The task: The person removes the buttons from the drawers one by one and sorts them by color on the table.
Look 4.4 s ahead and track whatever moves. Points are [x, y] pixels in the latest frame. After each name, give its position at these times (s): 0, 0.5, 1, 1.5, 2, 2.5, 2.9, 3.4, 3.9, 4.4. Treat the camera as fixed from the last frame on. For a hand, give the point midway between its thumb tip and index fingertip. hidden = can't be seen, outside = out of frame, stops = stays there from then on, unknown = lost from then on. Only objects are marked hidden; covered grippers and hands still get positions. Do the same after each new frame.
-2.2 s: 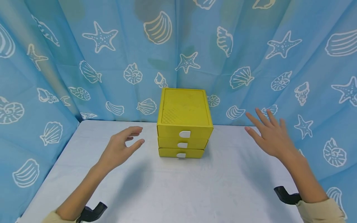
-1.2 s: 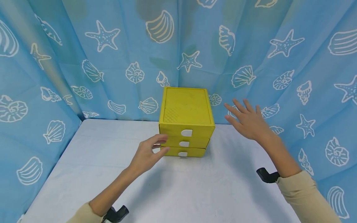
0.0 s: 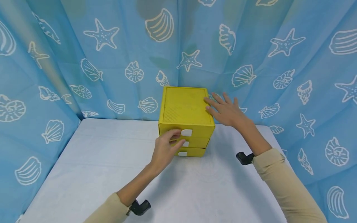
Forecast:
yellow top drawer: [187, 131] [187, 131] [187, 131] [187, 138] [188, 147] [188, 158] [188, 162] [188, 165] stops
left hand: [186, 136] [187, 134] [188, 134] [188, 141] [188, 151] [187, 162] [187, 165] [187, 167] [183, 168] [176, 148]

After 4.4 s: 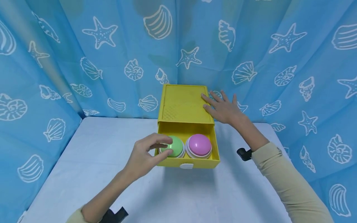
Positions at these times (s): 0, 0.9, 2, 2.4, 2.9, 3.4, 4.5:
green button: [173, 147] [172, 147] [172, 138] [164, 129] [142, 125] [130, 129] [134, 136]
left hand: [175, 146] [179, 145] [177, 137] [168, 128] [148, 125] [136, 127] [139, 134]

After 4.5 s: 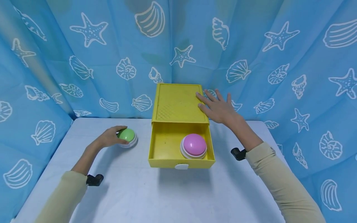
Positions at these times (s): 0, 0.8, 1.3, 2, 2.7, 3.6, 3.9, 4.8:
left hand: [133, 134] [131, 134] [133, 125] [154, 118] [186, 134] [199, 140] [198, 141] [198, 145]

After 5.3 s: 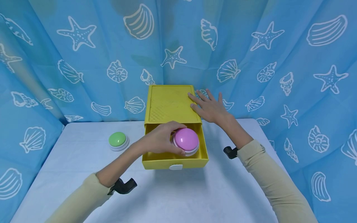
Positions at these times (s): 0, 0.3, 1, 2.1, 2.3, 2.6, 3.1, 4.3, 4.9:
pink button: [186, 141] [181, 135] [131, 124] [95, 136] [93, 139] stops
left hand: [189, 140] [184, 133] [135, 124] [100, 135] [98, 137] [96, 139] [100, 141] [116, 142] [138, 162]

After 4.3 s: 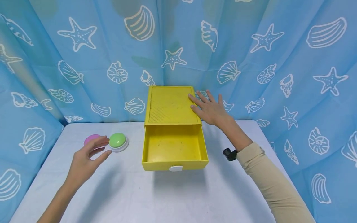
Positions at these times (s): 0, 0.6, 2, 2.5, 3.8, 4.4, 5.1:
yellow top drawer: [176, 165] [176, 165] [176, 165] [176, 164] [175, 153] [174, 142] [173, 131]
left hand: [116, 143] [138, 164] [171, 175] [173, 172] [173, 156] [173, 145] [173, 133]

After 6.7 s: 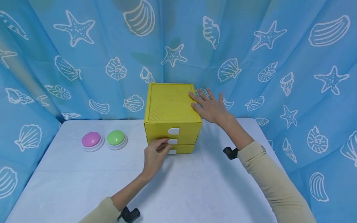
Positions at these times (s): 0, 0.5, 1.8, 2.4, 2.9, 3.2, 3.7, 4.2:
yellow middle drawer: [173, 140] [173, 140] [177, 148] [177, 162] [178, 171] [179, 176] [179, 180] [178, 181]
left hand: [173, 142] [174, 141] [174, 150] [174, 163] [173, 171] [174, 176] [174, 179] [174, 181]

